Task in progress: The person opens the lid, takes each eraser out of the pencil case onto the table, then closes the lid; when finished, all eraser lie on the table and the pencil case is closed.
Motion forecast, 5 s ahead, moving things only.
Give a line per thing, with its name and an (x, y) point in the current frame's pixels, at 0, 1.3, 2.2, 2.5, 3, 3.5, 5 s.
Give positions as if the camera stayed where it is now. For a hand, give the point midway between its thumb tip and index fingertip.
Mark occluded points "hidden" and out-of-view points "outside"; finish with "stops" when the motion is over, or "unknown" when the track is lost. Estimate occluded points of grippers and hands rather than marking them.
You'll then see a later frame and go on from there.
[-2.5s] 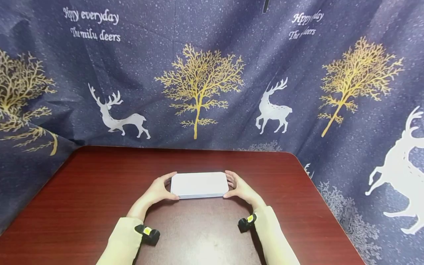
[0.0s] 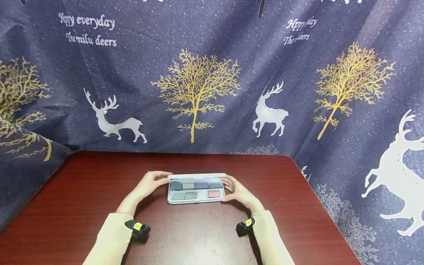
white pencil case lid: (197, 176) (196, 167) stops
left hand: (169, 178) (169, 171) (170, 175) (170, 175) (166, 172) (176, 182) (178, 187)

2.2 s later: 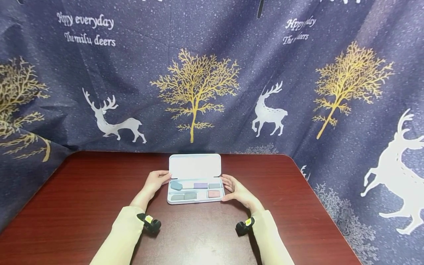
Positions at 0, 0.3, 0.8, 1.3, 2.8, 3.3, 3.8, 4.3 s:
left hand: (169, 175) (169, 175) (165, 172) (176, 182) (178, 187) stops

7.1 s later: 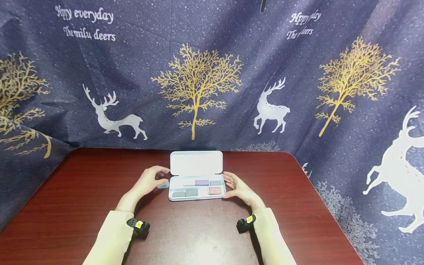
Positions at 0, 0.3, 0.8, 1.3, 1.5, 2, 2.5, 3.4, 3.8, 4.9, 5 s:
cream white eraser: (189, 183) (189, 183) (189, 183) (189, 183) (189, 183) (192, 183) (191, 183) (191, 183) (190, 183) (177, 177) (173, 176)
left hand: (167, 177) (177, 177) (188, 181) (191, 182) (191, 182) (191, 183) (190, 185) (190, 184) (190, 185) (177, 176) (173, 176)

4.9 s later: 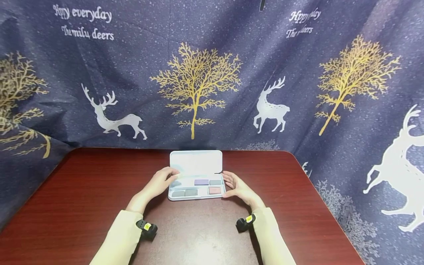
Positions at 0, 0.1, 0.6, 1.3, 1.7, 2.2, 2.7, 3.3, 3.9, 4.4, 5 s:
cream white eraser: (177, 177) (173, 176) (158, 178) (151, 185) stops
left hand: (177, 176) (173, 175) (159, 178) (150, 185) (150, 185) (150, 183) (152, 183) (160, 177) (188, 181) (198, 182) (202, 182)

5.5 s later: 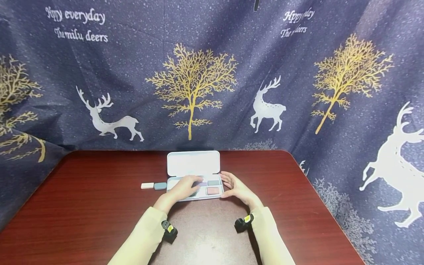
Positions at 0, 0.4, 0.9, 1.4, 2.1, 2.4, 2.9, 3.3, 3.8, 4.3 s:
purple eraser: (201, 183) (201, 184) (201, 184) (201, 183) (200, 184) (201, 184) (201, 183) (200, 181) (194, 182) (180, 182)
left hand: (200, 184) (200, 185) (200, 186) (200, 185) (199, 184) (198, 184) (198, 185) (198, 183) (191, 183) (176, 182)

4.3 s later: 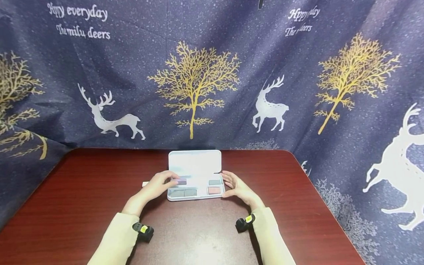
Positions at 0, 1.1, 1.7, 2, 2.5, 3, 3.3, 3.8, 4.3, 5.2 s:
purple eraser: (181, 181) (137, 183) (135, 186) stops
left hand: (177, 181) (134, 184) (131, 186) (131, 185) (132, 184) (132, 184) (133, 184) (133, 183) (144, 176) (199, 180)

